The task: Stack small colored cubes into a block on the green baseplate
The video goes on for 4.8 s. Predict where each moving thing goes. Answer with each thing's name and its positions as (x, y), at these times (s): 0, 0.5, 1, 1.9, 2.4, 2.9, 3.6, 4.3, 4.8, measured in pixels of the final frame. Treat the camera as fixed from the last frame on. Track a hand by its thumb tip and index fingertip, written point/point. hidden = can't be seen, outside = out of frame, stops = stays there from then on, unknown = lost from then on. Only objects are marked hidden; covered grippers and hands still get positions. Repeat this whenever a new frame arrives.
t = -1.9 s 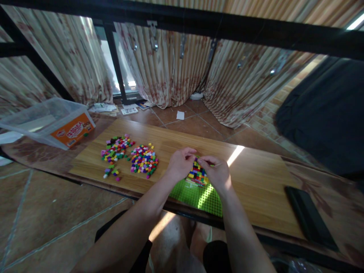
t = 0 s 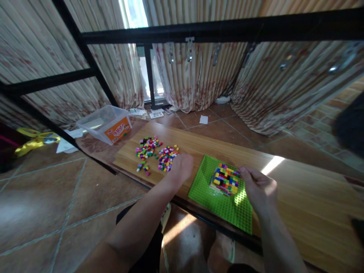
pink cube: hidden (215, 155) (234, 166) (228, 166) (226, 166) (225, 166) hidden hidden hidden
left hand: (188, 163)/(191, 166) (217, 157)/(217, 154) (238, 168)/(238, 159) (221, 164)/(223, 161) (221, 165)/(224, 164) (223, 166)/(225, 165) (229, 161)/(231, 156) (234, 165)/(233, 160) (235, 163)/(234, 162)
right hand: (240, 169)/(239, 169) (247, 167)/(242, 163) (238, 167)/(232, 161) (232, 167)/(227, 167) (230, 167)/(225, 167) (229, 166)/(225, 167) (232, 167)/(229, 161) (235, 167)/(230, 163) (235, 168)/(230, 162)

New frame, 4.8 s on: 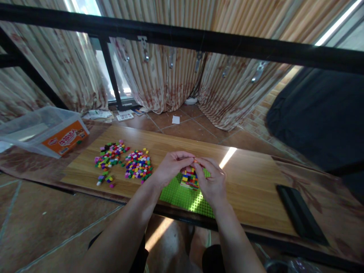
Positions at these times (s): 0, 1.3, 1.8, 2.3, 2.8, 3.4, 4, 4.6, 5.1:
green cube: hidden hidden hidden hidden hidden hidden (190, 163) (195, 164) (211, 162)
left hand: (197, 160)/(197, 160) (188, 162)/(193, 163) (188, 162)/(192, 163) (161, 155)/(165, 155) (148, 170)/(150, 168) (152, 166)/(156, 166) (187, 166)/(188, 161) (194, 166)/(196, 161) (188, 160)/(191, 155)
right hand: (198, 165)/(193, 160) (197, 164)/(192, 165) (197, 164)/(191, 166) (211, 161)/(208, 160) (207, 164)/(205, 163) (206, 165)/(204, 163) (199, 166)/(194, 160) (199, 166)/(194, 164) (210, 162)/(210, 159)

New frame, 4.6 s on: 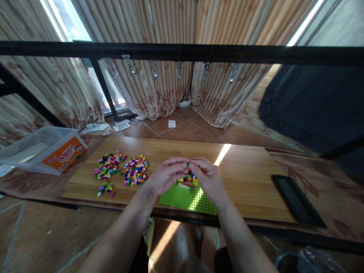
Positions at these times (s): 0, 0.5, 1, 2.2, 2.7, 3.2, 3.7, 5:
green cube: (188, 165) (203, 161) (194, 164) (193, 164) hidden hidden hidden hidden
red cube: hidden hidden hidden hidden hidden (187, 163) (198, 162) (196, 165)
left hand: (187, 167)/(189, 162) (180, 161)/(183, 157) (178, 159)/(181, 156) (177, 160)/(179, 157) (181, 163)/(183, 159) (186, 163)/(187, 160) (184, 162)/(185, 160) (181, 162)/(181, 161)
right hand: (191, 166)/(187, 165) (203, 161)/(203, 159) (196, 165)/(193, 163) (192, 166)/(192, 164) (193, 166)/(193, 162) (188, 167)/(187, 164) (200, 160)/(200, 159) (197, 167)/(194, 164)

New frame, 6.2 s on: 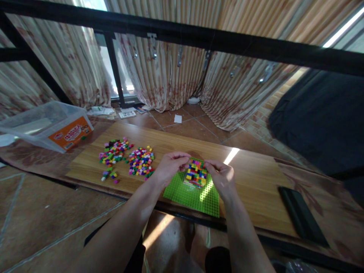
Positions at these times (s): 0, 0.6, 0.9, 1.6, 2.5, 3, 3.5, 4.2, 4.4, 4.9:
green cube: hidden hidden hidden (215, 157) (214, 160) (206, 165) (206, 166) (205, 167) (207, 168) hidden
right hand: (205, 163)/(203, 163) (204, 162)/(202, 163) (204, 162)/(202, 163) (215, 158)/(212, 157) (214, 163)/(212, 162) (207, 166)/(205, 164) (205, 167)/(205, 166) (205, 168)/(204, 167) (209, 167)/(207, 165) (206, 162)/(202, 163)

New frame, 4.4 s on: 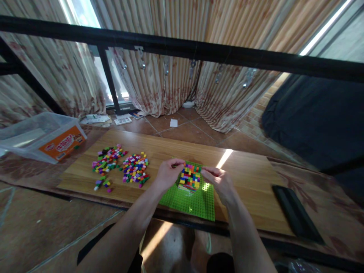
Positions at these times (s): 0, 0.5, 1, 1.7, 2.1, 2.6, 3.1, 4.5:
light blue cube: hidden hidden hidden hidden hidden hidden (172, 155) (211, 164)
left hand: (184, 166)/(187, 164) (185, 162)/(188, 166) (185, 163)/(189, 167) (146, 158)/(151, 158) (139, 163)/(143, 162) (147, 165)/(147, 163) (174, 162)/(173, 156) (179, 164)/(183, 159)
right hand: (202, 171)/(201, 168) (199, 165)/(196, 166) (197, 166)/(195, 167) (207, 164)/(205, 166) (205, 165)/(204, 166) (204, 165)/(203, 165) (203, 161)/(201, 161) (211, 166)/(212, 166)

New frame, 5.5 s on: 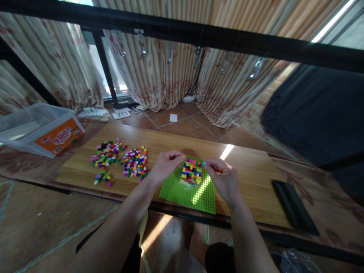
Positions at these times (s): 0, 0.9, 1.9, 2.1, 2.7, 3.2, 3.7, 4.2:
left hand: (186, 157)/(186, 161) (186, 161)/(188, 161) (186, 161)/(187, 161) (185, 161)/(187, 161) (182, 153)/(186, 154) (195, 163)/(195, 155) (197, 166)/(199, 156) (182, 157)/(184, 153)
right hand: (206, 165)/(204, 163) (202, 166)/(199, 167) (199, 159)/(196, 162) (200, 160)/(196, 163) (216, 155)/(206, 158) (195, 168)/(193, 160) (202, 165)/(198, 164) (203, 168)/(201, 168)

